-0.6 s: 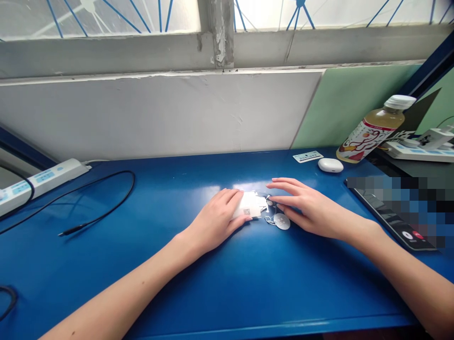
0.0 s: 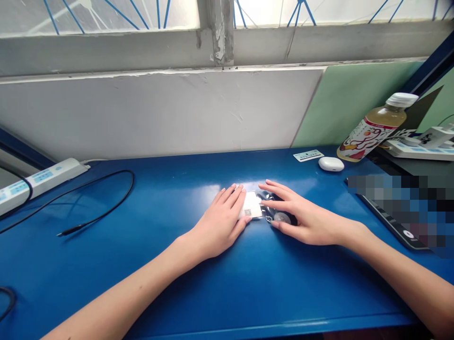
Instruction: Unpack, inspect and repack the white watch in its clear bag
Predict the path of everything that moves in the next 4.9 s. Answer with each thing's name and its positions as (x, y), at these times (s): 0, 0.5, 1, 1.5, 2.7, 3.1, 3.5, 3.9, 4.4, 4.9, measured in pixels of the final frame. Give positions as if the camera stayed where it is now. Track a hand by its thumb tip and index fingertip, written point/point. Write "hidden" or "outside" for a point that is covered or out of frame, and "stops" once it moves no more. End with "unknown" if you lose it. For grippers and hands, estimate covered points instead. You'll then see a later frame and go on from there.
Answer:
white wristwatch: hidden hidden hidden hidden (268, 197) (263, 213) (268, 210) stops
clear plastic bag with white card: (250, 205) (251, 205) (250, 206) (250, 205) (260, 203) (262, 222) (267, 219) stops
left hand: (250, 217)/(248, 193) (251, 218)/(248, 194) (250, 218)/(247, 195) (250, 218)/(248, 195) (252, 194)/(266, 198) (264, 214)/(254, 202) (249, 205)/(245, 194) (240, 205)/(243, 198) (237, 207)/(246, 201) (238, 210)/(244, 186)
right hand: (276, 222)/(259, 207) (272, 212)/(259, 199) (267, 217)/(254, 201) (263, 233)/(254, 204) (281, 191)/(275, 190) (273, 198)/(263, 200) (276, 193)/(266, 193) (275, 194)/(269, 194) (278, 198)/(271, 182) (274, 235)/(259, 190)

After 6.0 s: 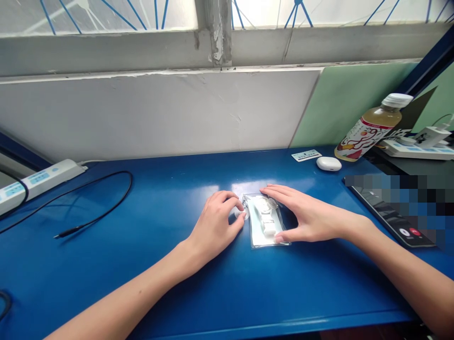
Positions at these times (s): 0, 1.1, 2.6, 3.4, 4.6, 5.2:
white wristwatch: (265, 212) (265, 213) (258, 210) (254, 203) (256, 202) hidden
clear plastic bag with white card: (266, 221) (266, 220) (258, 216) (253, 210) (252, 206) (254, 197)
left hand: (242, 213)/(243, 212) (242, 212)/(242, 213) (256, 249)/(245, 191) (245, 229)/(241, 188) (242, 227)/(239, 192) (243, 211)/(243, 183)
right hand: (277, 240)/(262, 191) (277, 240)/(261, 191) (276, 241)/(261, 187) (267, 209)/(261, 189) (276, 218)/(263, 190) (277, 192)/(271, 193)

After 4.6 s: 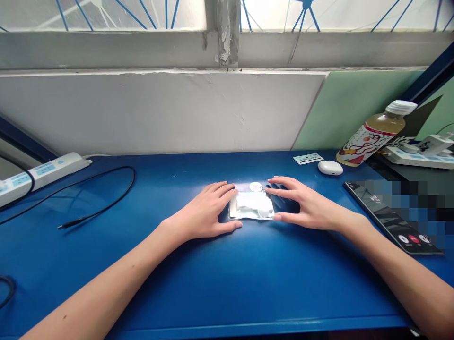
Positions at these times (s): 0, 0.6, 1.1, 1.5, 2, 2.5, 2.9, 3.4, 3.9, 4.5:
white wristwatch: (256, 202) hidden hidden hidden hidden hidden hidden hidden hidden (270, 205)
clear plastic bag with white card: (252, 206) (255, 197) (254, 208) (253, 209) (253, 208) (253, 209) (253, 209) (249, 209) stops
left hand: (241, 226)/(240, 192) (244, 211)/(244, 183) (244, 226)/(244, 193) (242, 231)/(239, 194) (246, 230)/(243, 191) (250, 226)/(245, 195) (249, 226)/(243, 196) (242, 224)/(240, 199) (249, 226)/(245, 199) (246, 222)/(244, 198)
right hand: (275, 219)/(264, 191) (277, 193)/(271, 194) (272, 208)/(265, 192) (272, 229)/(262, 190) (269, 225)/(261, 189) (272, 205)/(256, 196) (275, 203)/(256, 196) (272, 209)/(265, 210) (267, 218)/(261, 206) (282, 210)/(276, 204)

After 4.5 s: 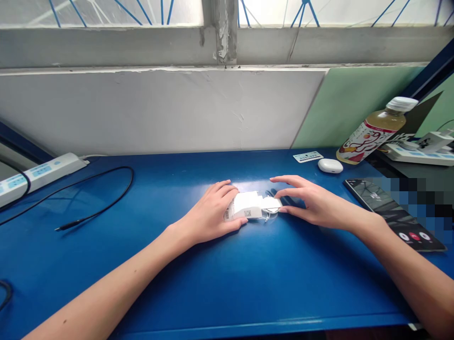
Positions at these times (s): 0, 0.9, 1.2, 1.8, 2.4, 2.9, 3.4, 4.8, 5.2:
white wristwatch: (270, 204) (283, 180) (299, 160) (267, 207) (243, 163) (248, 163) (254, 166) (251, 179) (250, 177)
clear plastic bag with white card: (249, 206) (245, 203) (250, 208) (231, 202) stops
left hand: (245, 222)/(243, 197) (243, 217)/(241, 198) (250, 225)/(245, 191) (263, 223)/(272, 212) (253, 192)/(267, 217) (257, 196)/(261, 203) (266, 199)/(279, 221) (266, 201)/(273, 214) (261, 197)/(270, 209)
right hand: (282, 209)/(276, 203) (294, 182)/(284, 177) (311, 163)/(299, 157) (270, 208)/(274, 202) (247, 150)/(217, 162) (252, 151)/(237, 158) (239, 170)/(223, 158) (250, 148)/(228, 159) (253, 146)/(227, 158)

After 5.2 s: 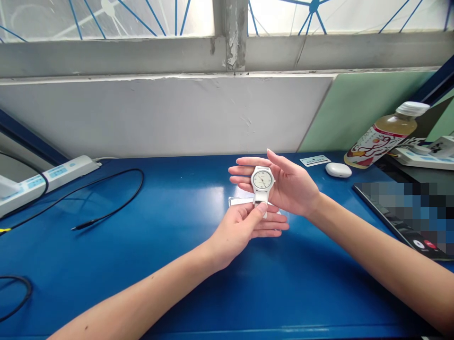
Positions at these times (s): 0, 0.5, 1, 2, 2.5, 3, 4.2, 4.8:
white wristwatch: (262, 180) (261, 180) (263, 182) (293, 198) (281, 203) (277, 207) hidden hidden
clear plastic bag with white card: (245, 202) (245, 202) (245, 202) (262, 207) stops
left hand: (274, 201)/(281, 213) (274, 200)/(281, 214) (250, 198)/(256, 186) (260, 221)/(260, 198) stops
right hand: (265, 150)/(239, 162) (264, 151)/(238, 163) (283, 185)/(273, 159) (297, 198)/(291, 198) (287, 209)/(274, 204) (289, 204)/(280, 200) (291, 200)/(279, 194) (277, 226)/(266, 210)

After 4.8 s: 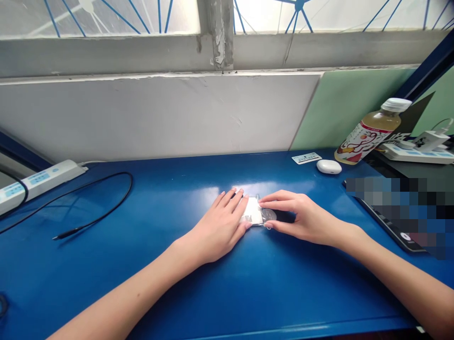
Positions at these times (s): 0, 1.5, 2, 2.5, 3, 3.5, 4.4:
white wristwatch: hidden hidden hidden hidden hidden (278, 193) (257, 208)
clear plastic bag with white card: (252, 211) (250, 211) (251, 214) (251, 212) (256, 210) (270, 205) (258, 216)
left hand: (251, 224)/(251, 200) (250, 224)/(250, 201) (251, 224)/(251, 201) (253, 227)/(252, 202) (254, 222)/(259, 204) (244, 212)/(243, 176) (259, 249)/(247, 193)
right hand: (268, 226)/(258, 211) (270, 220)/(257, 206) (265, 219)/(255, 213) (264, 211)/(255, 207) (274, 208)/(255, 197) (284, 180)/(278, 189) (272, 238)/(258, 192)

